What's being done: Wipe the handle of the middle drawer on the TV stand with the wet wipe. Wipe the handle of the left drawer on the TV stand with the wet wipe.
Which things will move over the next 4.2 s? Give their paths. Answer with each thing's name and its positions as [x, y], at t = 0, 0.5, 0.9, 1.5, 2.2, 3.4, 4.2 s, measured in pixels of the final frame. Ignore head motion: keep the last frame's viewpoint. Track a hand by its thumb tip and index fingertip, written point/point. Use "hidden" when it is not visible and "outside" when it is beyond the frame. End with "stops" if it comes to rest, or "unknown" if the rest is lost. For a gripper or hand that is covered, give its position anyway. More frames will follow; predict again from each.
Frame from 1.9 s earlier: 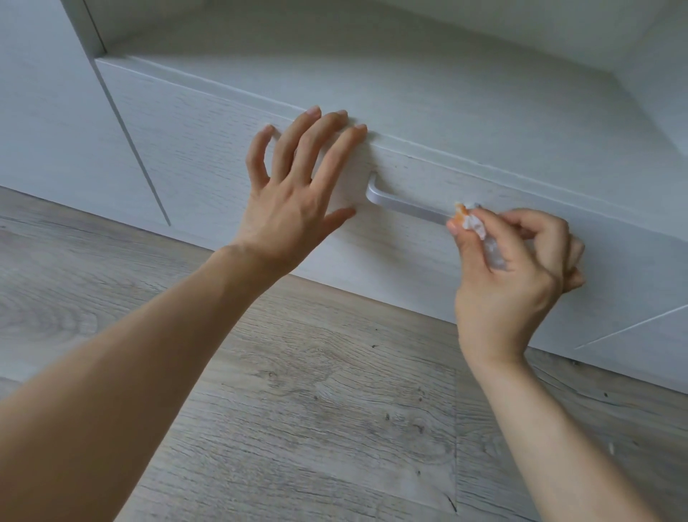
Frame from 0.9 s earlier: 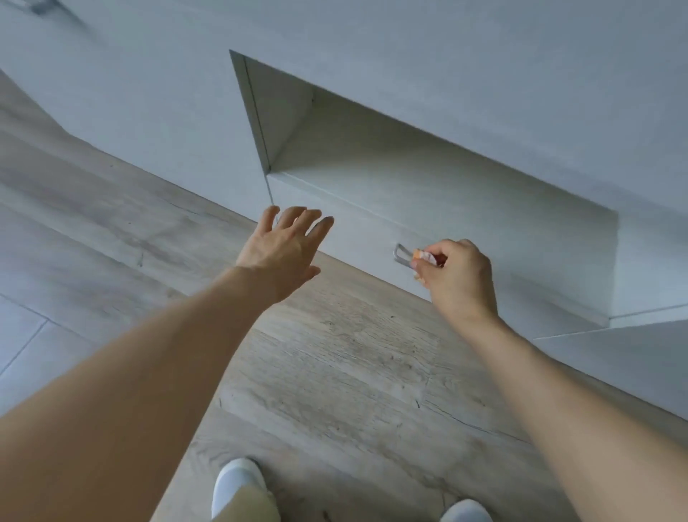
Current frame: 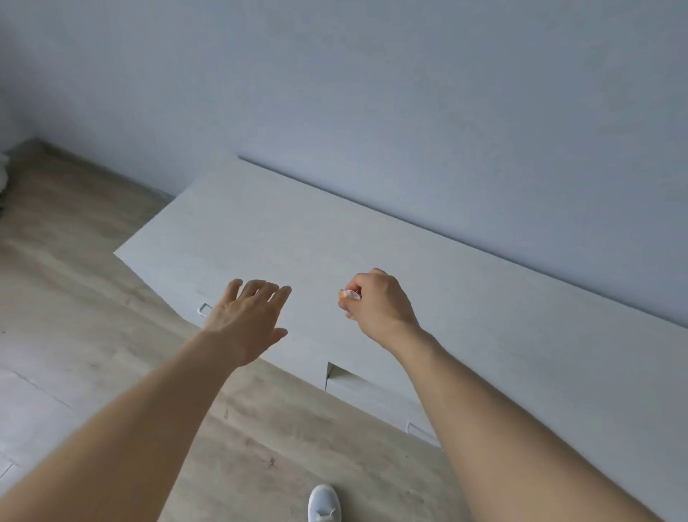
crumpled white wet wipe with orange stains: [349, 295] [314, 216] [249, 240] [226, 302] [229, 333] stops
left hand: [288, 319]/[290, 277] [244, 239]/[254, 203] [171, 244]/[196, 211] [167, 304]/[188, 266] [219, 314]/[204, 285] stops
right hand: [346, 293]/[349, 301] [310, 213]/[314, 222] [247, 236]/[247, 246] [223, 298]/[223, 303] [231, 326]/[227, 327] [233, 330]/[237, 322] [231, 324]/[231, 327]

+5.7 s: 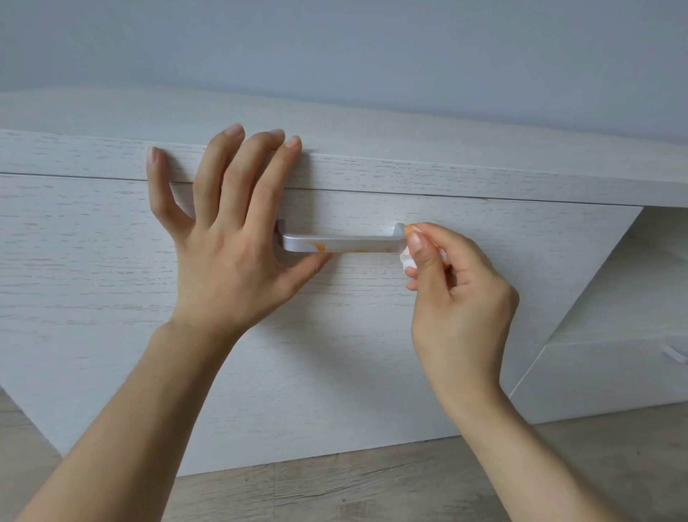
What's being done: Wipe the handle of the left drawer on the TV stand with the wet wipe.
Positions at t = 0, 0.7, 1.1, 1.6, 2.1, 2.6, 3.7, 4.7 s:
crumpled white wet wipe with orange stains: [415, 252] [413, 253] [403, 255] [397, 249] [421, 247] [381, 254] [359, 255] [368, 250]
left hand: [332, 227]/[275, 134] [327, 230]/[273, 135] [306, 238]/[262, 143] [309, 239]/[265, 145] [308, 238]/[264, 145] [309, 236]/[265, 146] [284, 246]/[249, 158] [292, 241]/[254, 156]
right hand: [422, 233]/[408, 229] [405, 245]/[406, 230] [402, 251]/[407, 232] [394, 248]/[396, 233] [409, 249]/[413, 228] [380, 250]/[381, 231] [365, 250]/[365, 230] [360, 247]/[363, 226]

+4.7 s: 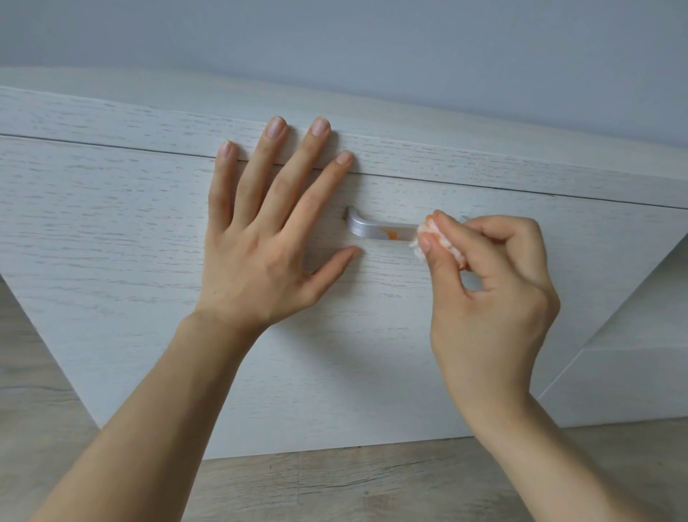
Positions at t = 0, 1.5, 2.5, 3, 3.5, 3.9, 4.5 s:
crumpled white wet wipe with orange stains: [437, 240] [390, 239] [383, 241] [368, 240] [394, 249] [436, 245] [386, 244]
left hand: [353, 229]/[330, 139] [335, 231]/[314, 153] stops
right hand: [428, 237]/[435, 215] [398, 237]/[401, 215] [381, 238]/[383, 215] [369, 233]/[370, 212] [384, 235]/[387, 218] [426, 228]/[436, 208] [381, 232]/[384, 213]

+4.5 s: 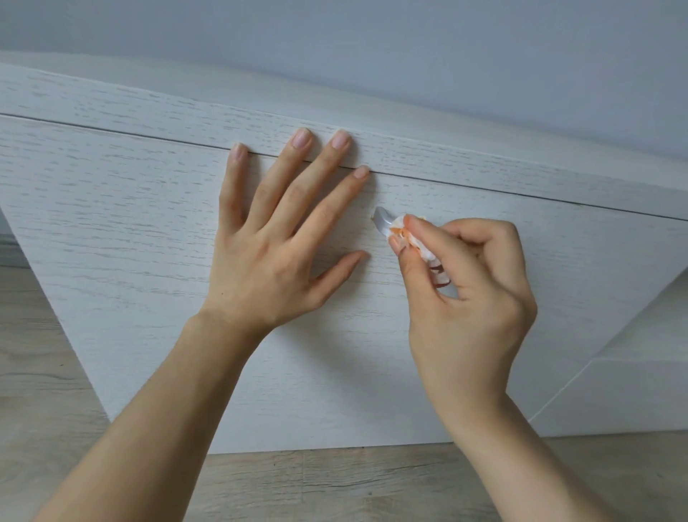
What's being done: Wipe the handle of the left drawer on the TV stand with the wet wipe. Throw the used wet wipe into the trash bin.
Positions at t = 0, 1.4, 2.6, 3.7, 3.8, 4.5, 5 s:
crumpled white wet wipe with orange stains: [416, 246] outside hidden hidden hidden outside outside
left hand: [360, 232]/[348, 153] [353, 106]/[335, 61] unknown
right hand: [411, 234]/[416, 216] outside unknown

